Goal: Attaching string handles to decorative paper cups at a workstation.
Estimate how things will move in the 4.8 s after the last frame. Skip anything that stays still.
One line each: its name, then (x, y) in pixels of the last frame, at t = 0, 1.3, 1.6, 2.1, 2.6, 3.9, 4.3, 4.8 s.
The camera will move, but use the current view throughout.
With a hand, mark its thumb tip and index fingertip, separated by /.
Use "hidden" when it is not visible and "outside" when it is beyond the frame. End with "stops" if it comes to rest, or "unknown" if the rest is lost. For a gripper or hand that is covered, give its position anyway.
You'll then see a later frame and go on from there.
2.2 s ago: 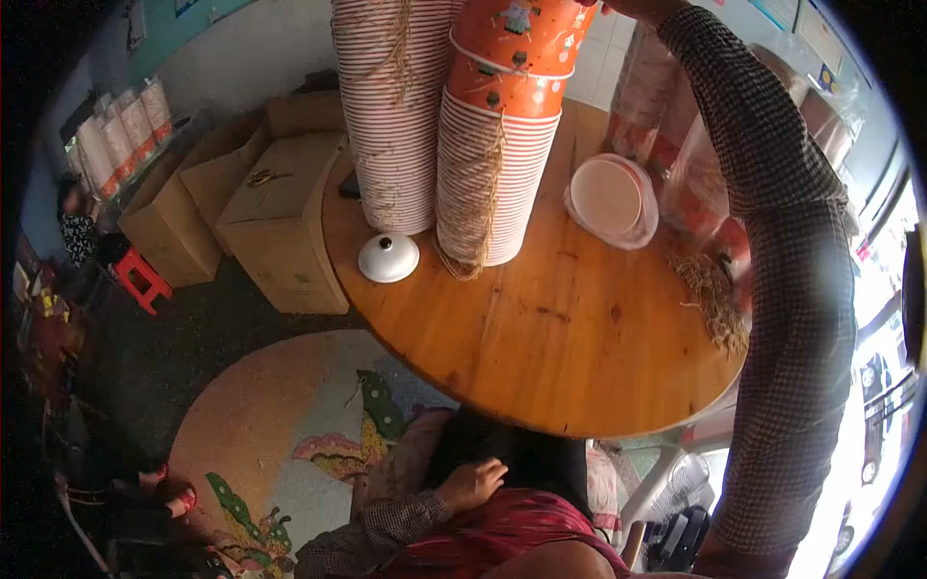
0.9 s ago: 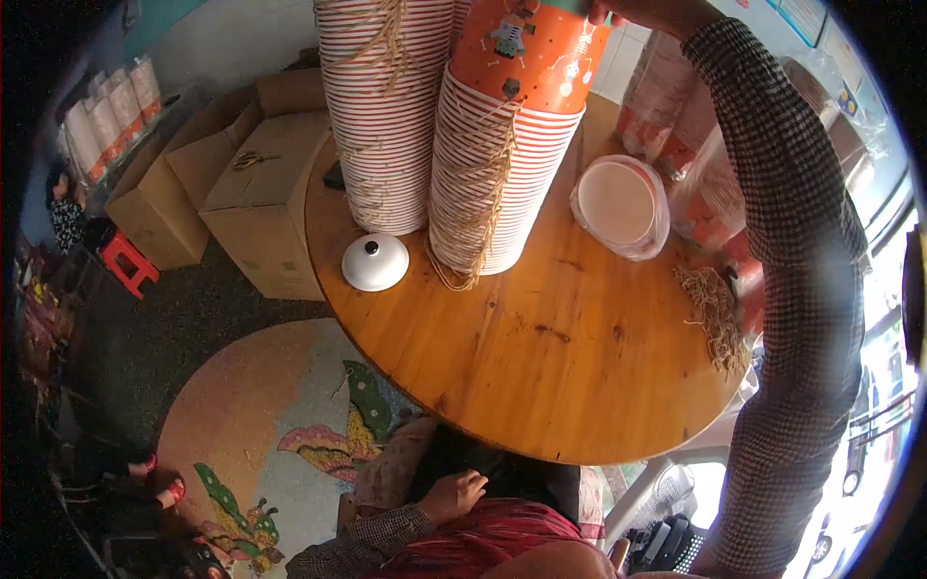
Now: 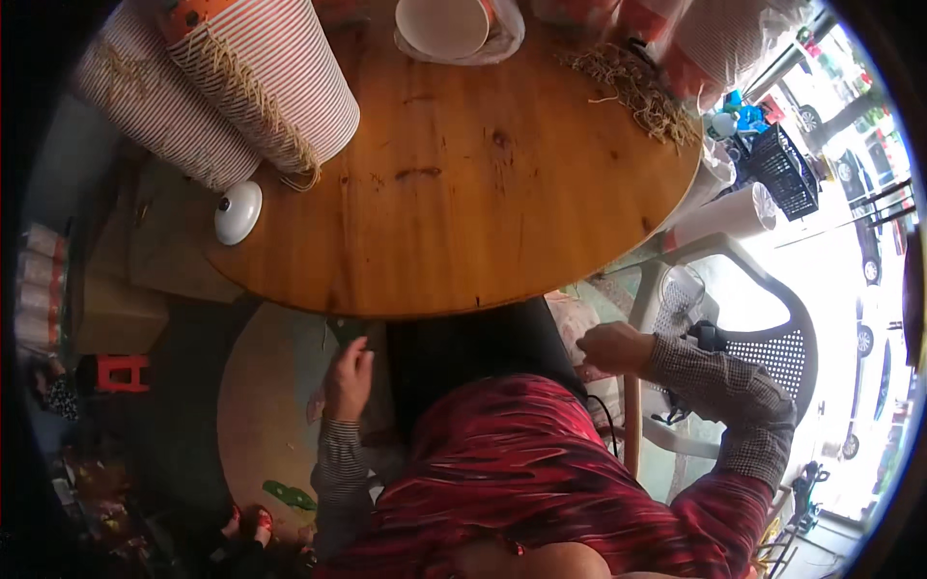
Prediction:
right hand: (586, 365)/(589, 352) (606, 387)/(600, 388) (610, 401)/(607, 401) (609, 405)/(609, 409) (618, 388)/(620, 413) (607, 362)/(606, 361) (608, 357)/(605, 355) (611, 352)/(609, 352)

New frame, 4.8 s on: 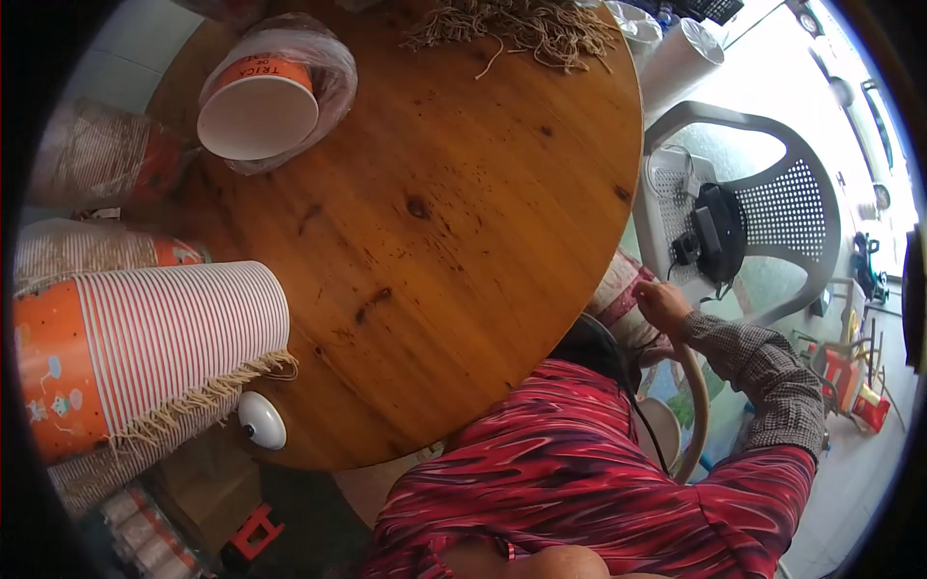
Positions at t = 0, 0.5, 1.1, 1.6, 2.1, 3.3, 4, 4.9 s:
orange Halloween paper cup: (259, 109) (259, 109) (259, 109) (259, 109) (261, 85) (246, 189) (158, 313) (158, 313)
left hand: (408, 467)/(410, 461) (404, 460)/(402, 449) (372, 482)/(361, 480) (322, 224)/(299, 211) (357, 182)/(346, 169) (314, 220)/(279, 207) (288, 261)/(266, 255) (352, 247)/(365, 263)
right hand: (642, 296)/(640, 294) (640, 296)/(642, 296) (672, 172)/(669, 174) (348, 105)/(355, 87) (336, 75)/(341, 74) (401, 131)/(398, 126) (500, 68)/(490, 62) (388, 238)/(379, 237)

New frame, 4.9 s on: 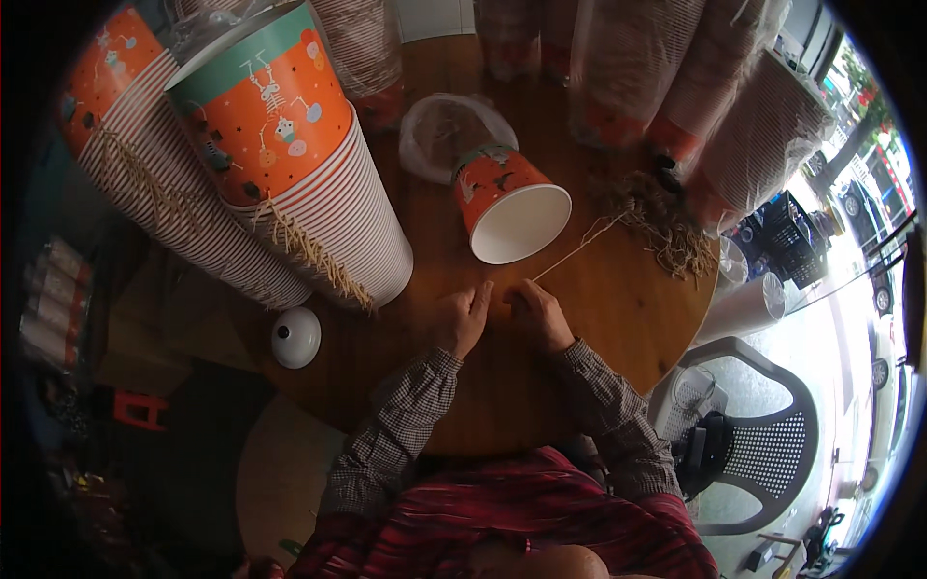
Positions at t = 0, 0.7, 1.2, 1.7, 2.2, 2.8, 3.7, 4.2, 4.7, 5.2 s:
piece of tan twine: (565, 256) (564, 258) (565, 264) (562, 266) (563, 266) (564, 265) (559, 254) (576, 217) (547, 245) (550, 252)
left hand: (490, 284)/(481, 302) (495, 291)/(491, 292) (496, 291)/(496, 295) (498, 289)/(498, 303) (501, 293)/(496, 297) (503, 295)/(499, 295) (484, 287)/(483, 290) (469, 279)/(467, 281) (498, 300)/(496, 300) (471, 276)/(473, 277)
right hand: (515, 298)/(512, 292) (510, 301)/(510, 291) (512, 301)/(510, 294) (510, 298)/(511, 292) (513, 299)/(512, 291) (516, 296)/(517, 295) (601, 237)/(600, 231) (653, 174)/(654, 167) (535, 281)/(528, 280) (494, 286)/(495, 284)

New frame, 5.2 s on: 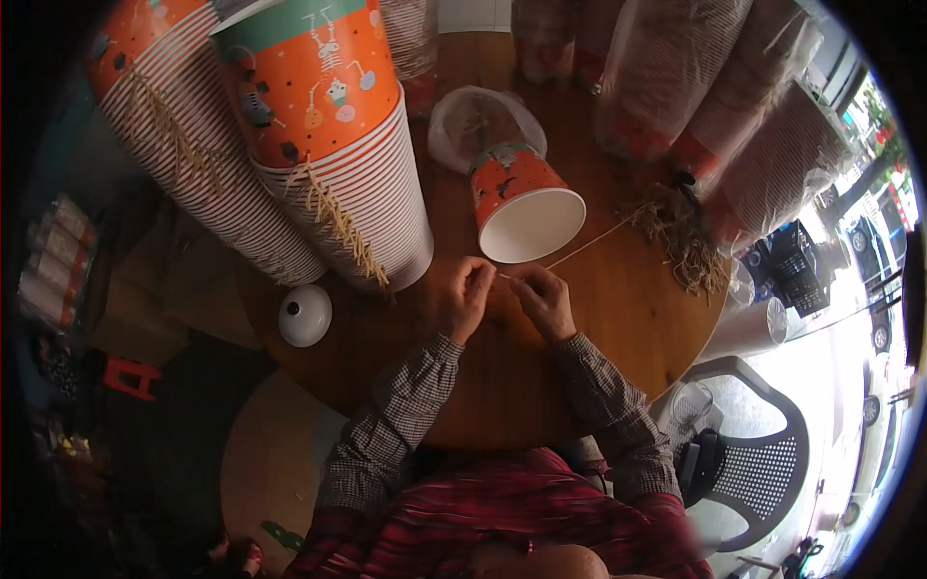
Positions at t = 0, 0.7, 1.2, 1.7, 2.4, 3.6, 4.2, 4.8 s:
orange Halloween paper cup: (524, 203) (524, 203) (524, 203) (524, 203) (531, 203) (528, 221) (530, 215) (512, 211)
left hand: (493, 269)/(493, 271) (499, 278)/(495, 284) (501, 283)/(499, 279) (501, 281)/(497, 278) (526, 279)/(522, 260) (522, 276)/(522, 265) (489, 259)/(481, 252) (480, 264)/(472, 256)
right hand: (514, 282)/(514, 280) (514, 290)/(517, 287) (517, 289)/(520, 285) (521, 284)/(524, 282) (601, 219)/(598, 215) (559, 258)/(552, 258) (529, 267)/(525, 272) (528, 266)/(520, 270)

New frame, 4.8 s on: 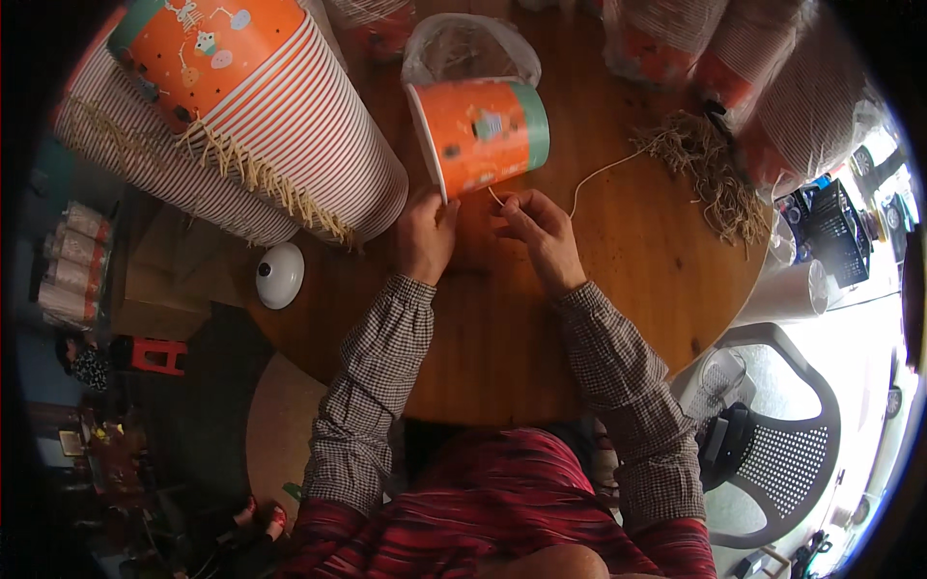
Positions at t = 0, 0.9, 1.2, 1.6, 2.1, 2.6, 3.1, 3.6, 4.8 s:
orange Halloween paper cup: (479, 135) (477, 135) (466, 138) (472, 134) (468, 137) (469, 133) (498, 140) (491, 154) (500, 149)
piece of tan twine: (577, 191) (576, 191) (582, 182) (579, 186) (576, 190) (566, 191) (593, 173) (595, 173) (561, 200)
left hand: (461, 204)/(451, 196) (459, 200)/(451, 196) (454, 210)/(449, 208) (459, 198)/(452, 189) (443, 190)/(450, 182) (470, 195)/(462, 180) (471, 196)/(465, 179) (463, 203)/(462, 177) (468, 205)/(464, 181)
right hand: (511, 203)/(504, 208) (510, 204)/(505, 210) (534, 189)/(526, 192) (526, 194)/(520, 198) (514, 200)/(507, 205) (512, 203)/(506, 206) (546, 186)/(544, 180) (562, 179)/(554, 180) (497, 224)/(498, 220)

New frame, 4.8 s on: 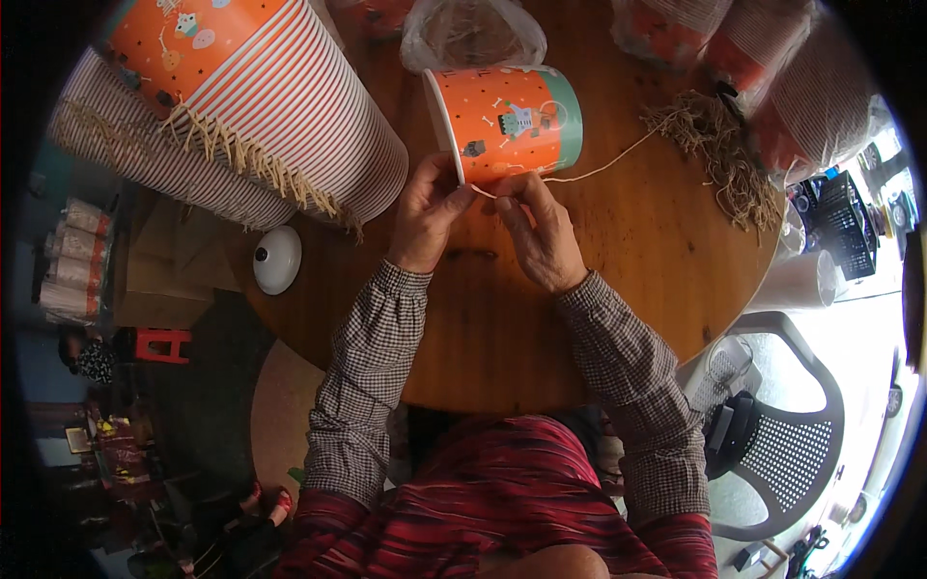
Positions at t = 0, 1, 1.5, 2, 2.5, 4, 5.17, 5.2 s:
orange Halloween paper cup: (505, 124) (498, 118) (472, 122) (471, 126) (472, 125) (463, 122) stops
piece of tan twine: (571, 178) (580, 182) (577, 183) (577, 181) (583, 175) (569, 185) (589, 184) (589, 184)
left hand: (472, 183)/(468, 158) (493, 191)/(481, 180) (490, 188)/(491, 171) (497, 176)/(502, 175) (508, 184)/(514, 171) (507, 198)/(509, 188) stops
right hand: (502, 203)/(505, 198) (510, 189)/(509, 196) (513, 189)/(512, 190) (515, 190)/(515, 189) (527, 182)/(527, 184) (520, 202)/(513, 184) (534, 176)/(529, 185) (535, 175)/(530, 185)

